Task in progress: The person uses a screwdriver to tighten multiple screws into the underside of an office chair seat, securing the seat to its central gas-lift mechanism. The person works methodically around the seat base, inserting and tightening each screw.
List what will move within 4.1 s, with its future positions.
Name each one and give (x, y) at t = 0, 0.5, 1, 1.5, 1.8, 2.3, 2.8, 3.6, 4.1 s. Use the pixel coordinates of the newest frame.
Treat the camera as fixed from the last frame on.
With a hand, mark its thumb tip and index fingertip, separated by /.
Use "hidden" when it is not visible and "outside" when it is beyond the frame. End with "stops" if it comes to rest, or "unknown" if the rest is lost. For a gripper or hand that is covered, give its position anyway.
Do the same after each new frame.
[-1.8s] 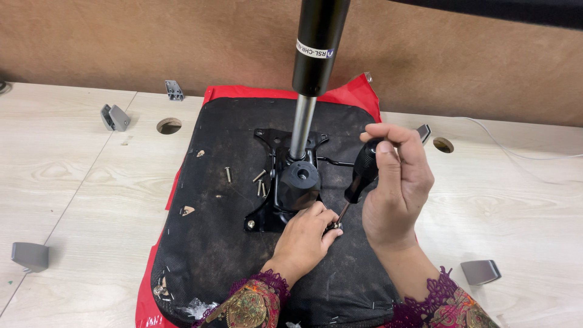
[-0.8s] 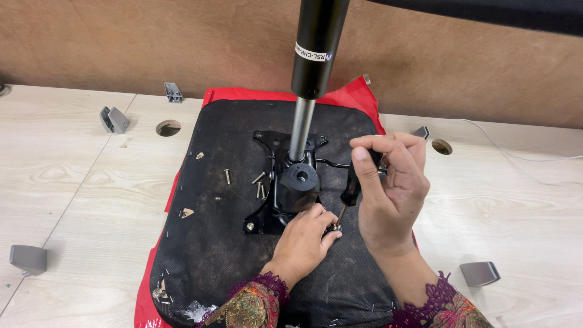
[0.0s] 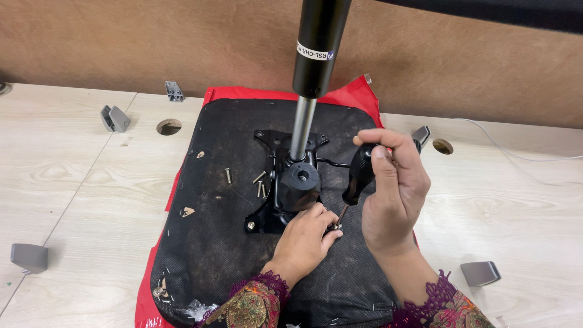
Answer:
right hand: (378, 148)/(362, 141) (368, 148)/(360, 138) (353, 150)/(356, 143) (350, 153)/(358, 145) (370, 156)/(364, 140) (351, 150)/(354, 142) (348, 151)/(355, 141) (359, 154)/(353, 143) (345, 153)/(349, 145)

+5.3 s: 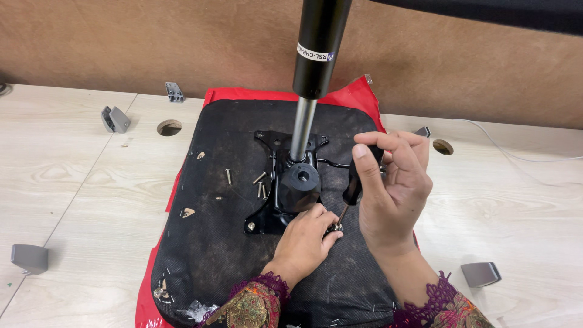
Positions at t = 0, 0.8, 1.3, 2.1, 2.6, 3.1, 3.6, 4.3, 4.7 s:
black-handled screwdriver: (354, 185) (357, 182) (357, 186) (408, 169) (394, 202) (360, 202) (360, 194) stops
right hand: (361, 149)/(360, 141) (375, 155)/(363, 143) (356, 155)/(363, 134) (439, 142)/(462, 116) (433, 205)/(444, 202) (374, 216)/(388, 210) (352, 223)/(372, 214) (361, 219)/(368, 214) (360, 224)/(355, 216)

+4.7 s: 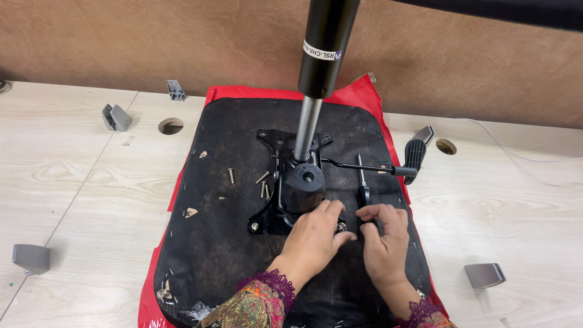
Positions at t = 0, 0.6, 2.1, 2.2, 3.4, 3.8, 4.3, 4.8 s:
black-handled screwdriver: (364, 193) (364, 193) hidden hidden (365, 206) (398, 200) (487, 184) (466, 188)
silver screw: (342, 227) hidden (230, 173) (229, 174) (230, 185) stops
left hand: (351, 239)/(339, 211) (329, 229)/(343, 204) (234, 173)/(225, 174) (233, 179)/(225, 179) (285, 177)/(278, 188) (330, 208)/(320, 208) (373, 262)/(373, 245) (356, 264)/(357, 240)
right hand: (364, 223)/(359, 215) (336, 226)/(347, 219) (326, 160)/(324, 157) (336, 161)/(334, 160) (361, 215)/(376, 213) (410, 206)/(414, 202) (497, 161)/(530, 160) (464, 164)/(493, 152)

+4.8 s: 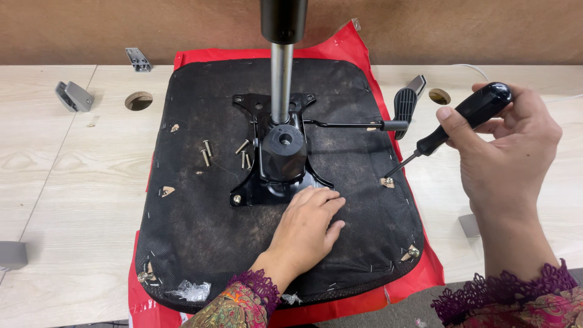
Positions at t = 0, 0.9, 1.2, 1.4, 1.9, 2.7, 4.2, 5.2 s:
black-handled screwdriver: (446, 131) (438, 136) (434, 139) (431, 140) (436, 135) (422, 140) (425, 137) (427, 132)
left hand: (342, 225)/(341, 201) (333, 221)/(331, 199) (333, 220)/(331, 198) (338, 217)/(337, 196) (370, 211)/(376, 188) (375, 221)/(371, 185) (371, 225)/(370, 187) (372, 225)/(370, 187)
right hand: (445, 107)/(477, 90) (437, 127)/(483, 93) (436, 123)/(471, 91) (433, 105)/(460, 90) (458, 102)/(465, 85) (422, 97)/(434, 89) (438, 92)/(442, 87) (458, 96)/(444, 86)

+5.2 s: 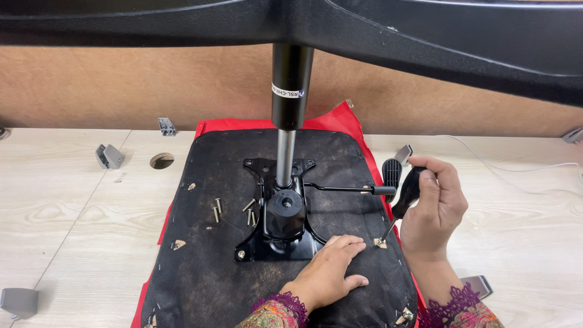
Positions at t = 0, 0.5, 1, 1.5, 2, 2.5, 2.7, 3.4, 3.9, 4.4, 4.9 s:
right hand: (426, 171)/(413, 163) (418, 168)/(410, 159) (396, 165)/(402, 160) (411, 167)/(406, 159) (420, 172)/(408, 158) (409, 168)/(403, 160) (417, 169)/(402, 162) (411, 168)/(402, 164) (422, 166)/(408, 161) (415, 171)/(404, 166) (416, 171)/(406, 159)

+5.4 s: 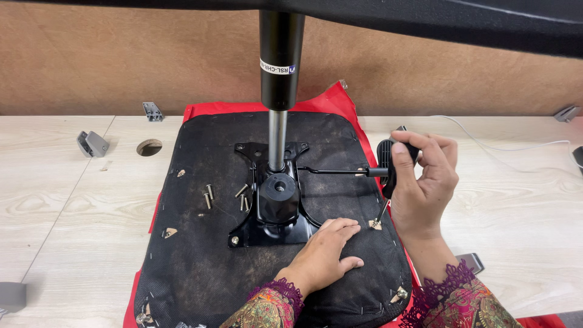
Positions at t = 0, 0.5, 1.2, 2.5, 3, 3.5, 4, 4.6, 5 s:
right hand: (398, 145)/(394, 137) (393, 146)/(395, 143) (386, 145)/(393, 140) (404, 149)/(392, 140) (397, 146)/(390, 135) (386, 154)/(386, 146) (401, 148)/(392, 142) (390, 148)/(386, 133) (374, 152)/(380, 143)

